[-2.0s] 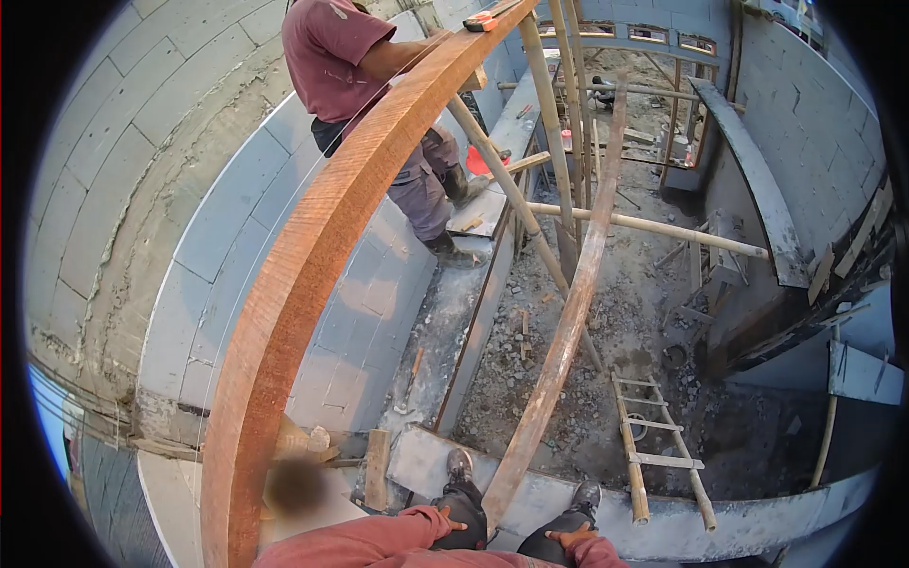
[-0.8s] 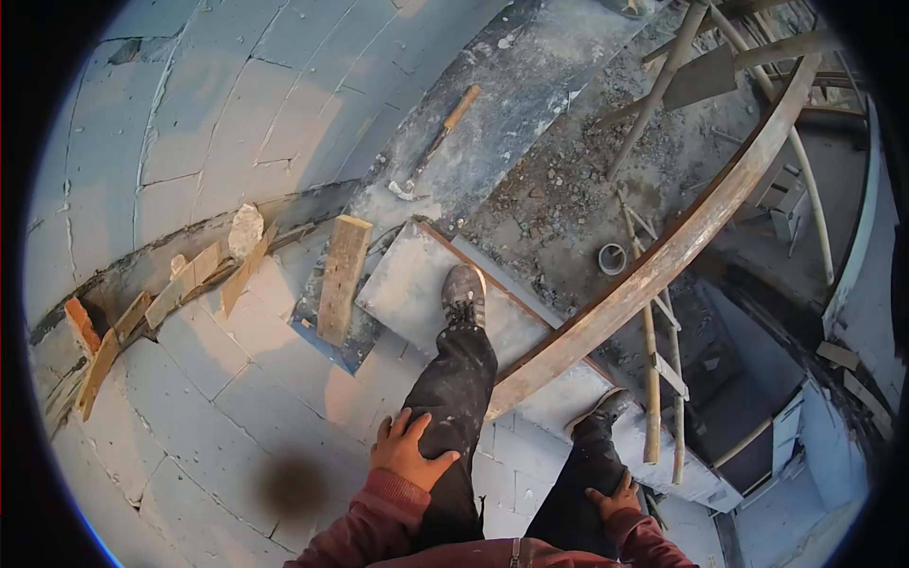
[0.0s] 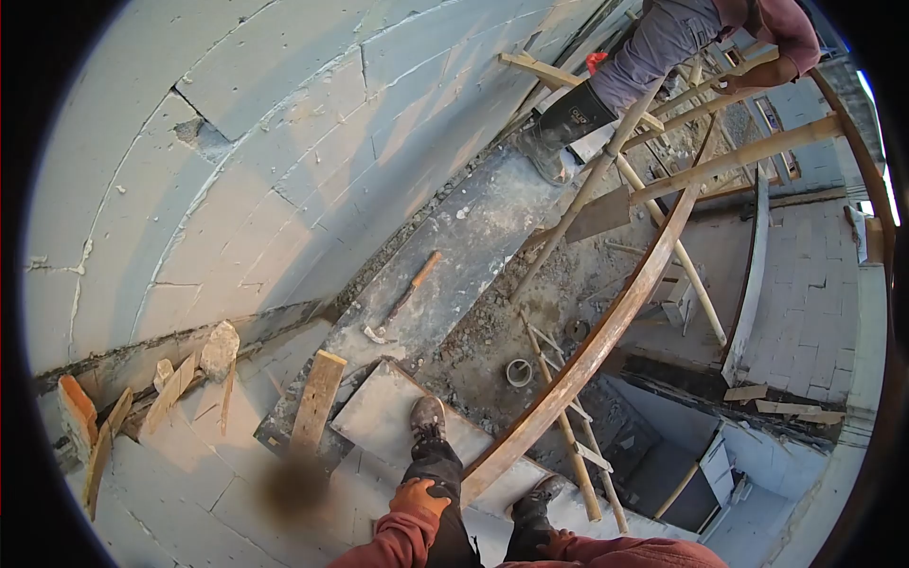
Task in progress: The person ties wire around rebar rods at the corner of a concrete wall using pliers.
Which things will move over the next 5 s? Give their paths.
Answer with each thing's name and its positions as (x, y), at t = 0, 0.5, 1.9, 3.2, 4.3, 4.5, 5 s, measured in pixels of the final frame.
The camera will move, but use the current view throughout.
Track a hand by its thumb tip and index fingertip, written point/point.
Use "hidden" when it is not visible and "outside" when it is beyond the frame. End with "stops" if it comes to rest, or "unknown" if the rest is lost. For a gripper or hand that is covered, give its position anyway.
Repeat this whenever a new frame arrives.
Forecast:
red-handled pliers: hidden hidden (748, 255) (748, 255) (753, 395) (733, 449) (669, 494)
left hand: (448, 502)/(432, 484) (463, 512)/(449, 499) (548, 516)/(535, 499) unknown
right hand: (533, 550)/(554, 533) (550, 537)/(579, 525) (614, 565)/(607, 565) (808, 464)/(825, 448) (816, 465)/(814, 459) (776, 490)/(775, 482) (730, 531)/(732, 523)

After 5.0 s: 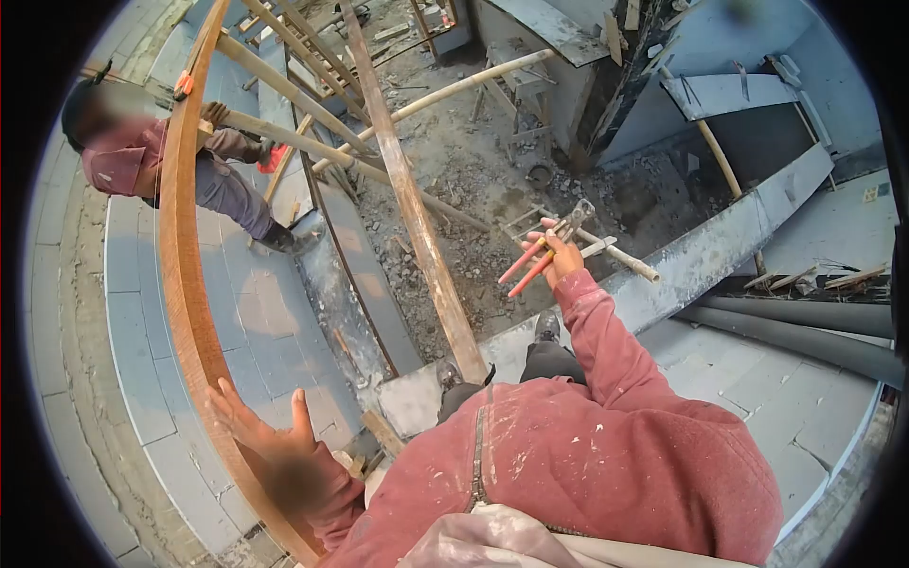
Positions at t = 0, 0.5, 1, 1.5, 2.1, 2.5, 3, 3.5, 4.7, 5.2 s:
red-handled pliers: (548, 247) (555, 307) hidden hidden hidden hidden hidden hidden hidden hidden
left hand: (277, 405)/(212, 396) (254, 415)/(189, 399) (259, 414)/(191, 408) (257, 413)/(190, 404) (251, 411)/(190, 404) (242, 406)/(192, 402) (430, 375)/(404, 345) (496, 414)/(485, 416) (379, 486)/(336, 503) (275, 508)/(251, 519)
right hand: (551, 233)/(546, 222) (577, 289)/(564, 288) unknown

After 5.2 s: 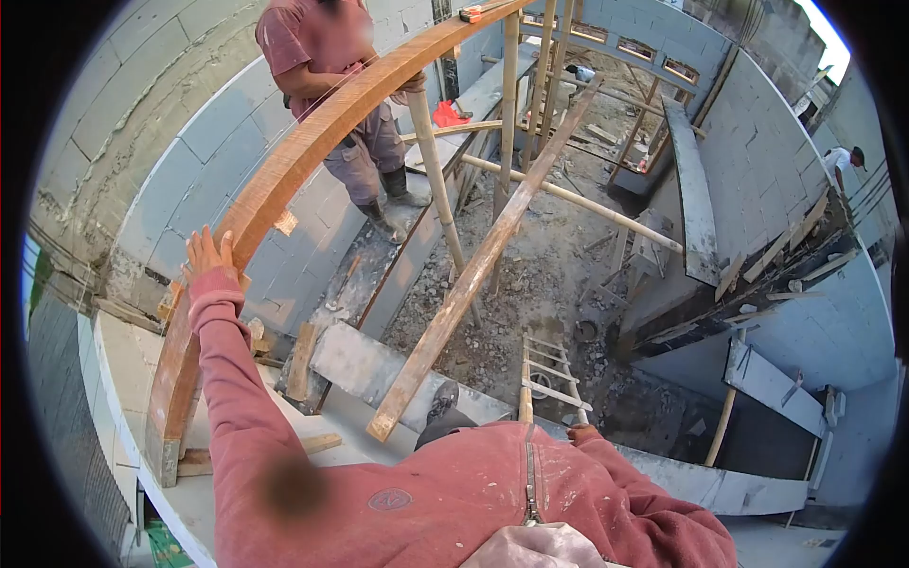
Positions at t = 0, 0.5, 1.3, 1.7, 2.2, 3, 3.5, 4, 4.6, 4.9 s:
left hand: (229, 246)/(206, 231) (230, 260)/(220, 234) (229, 272)/(227, 233) (231, 279)/(229, 233) (229, 274)/(227, 233) (223, 269)/(230, 232) (223, 269)/(230, 232) (231, 279)/(231, 232) stops

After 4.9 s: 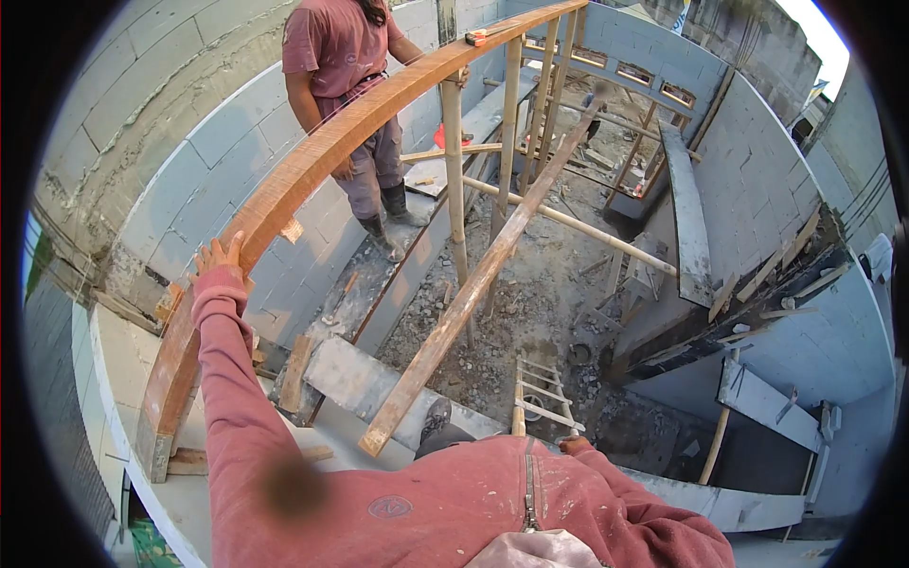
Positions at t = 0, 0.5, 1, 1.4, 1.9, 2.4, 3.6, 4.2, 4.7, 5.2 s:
right hand: (556, 443)/(560, 442) (555, 443)/(558, 443) (553, 445)/(558, 441) (554, 444)/(558, 442) (555, 444)/(560, 443) (557, 447)/(560, 447) (497, 565)/(503, 562) outside outside outside

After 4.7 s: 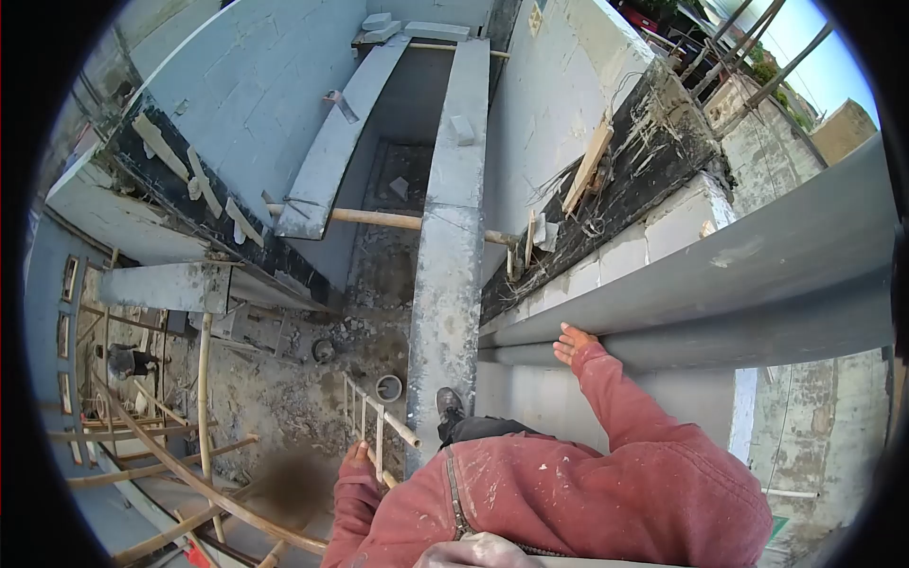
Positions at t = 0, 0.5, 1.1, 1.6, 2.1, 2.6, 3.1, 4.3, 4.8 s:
dark steel pincer pliers: hidden hidden hidden hidden hidden hidden hidden (613, 164) (658, 126)
left hand: (364, 444)/(368, 444) (372, 452)/(367, 453) (387, 281)/(377, 277) (591, 121)/(592, 129) (670, 211)/(665, 213) (636, 163)/(632, 166) (619, 151)/(616, 153) (625, 140)/(625, 145) (613, 138)/(616, 150)
right hand: (563, 323)/(564, 328) (566, 321)/(562, 330) (552, 334)/(554, 342) (562, 312)/(581, 326) (581, 295)/(607, 321) (596, 289)/(609, 344) (557, 212)/(567, 235) (603, 166)/(610, 163) (650, 119)/(652, 125)

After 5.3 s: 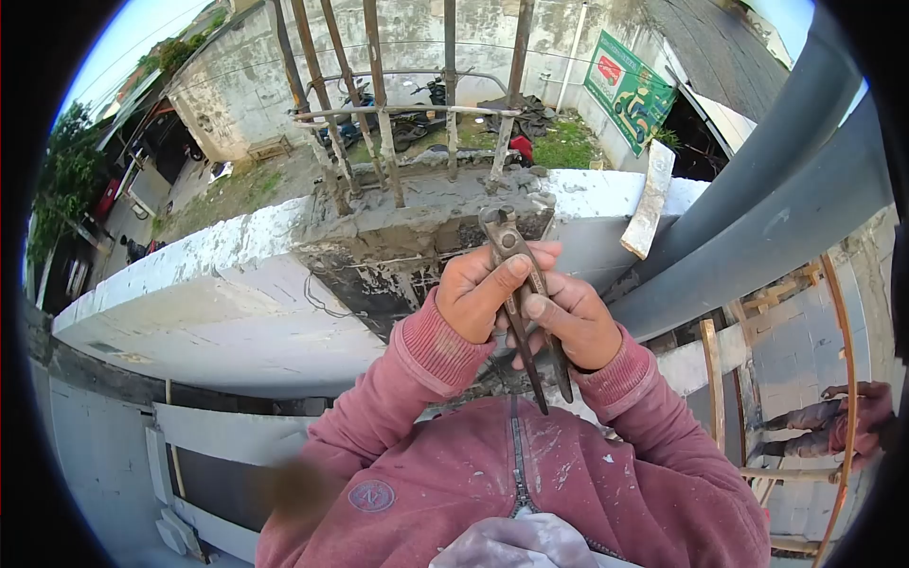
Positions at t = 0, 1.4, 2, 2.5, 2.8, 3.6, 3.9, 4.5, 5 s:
dark steel pincer pliers: (523, 291) (579, 144) (577, 199) (512, 212) (539, 202) (548, 207) (542, 169) (577, 225) (589, 205)
left hand: (519, 259)/(541, 261) (579, 137)/(577, 135) (595, 168)/(596, 187) (532, 243)/(548, 234) (562, 228)/(577, 209) (293, 243)/(323, 195) (468, 172)/(455, 140) (485, 129)/(503, 55) (479, 131)/(499, 58)
right hand: (526, 303)/(517, 307) (625, 188)/(632, 178) (592, 229)/(590, 263) (491, 275)/(484, 287) (544, 266)/(528, 294) (548, 278)/(545, 300) (575, 241)/(525, 198) (595, 265)/(560, 235) (613, 238)/(570, 246)

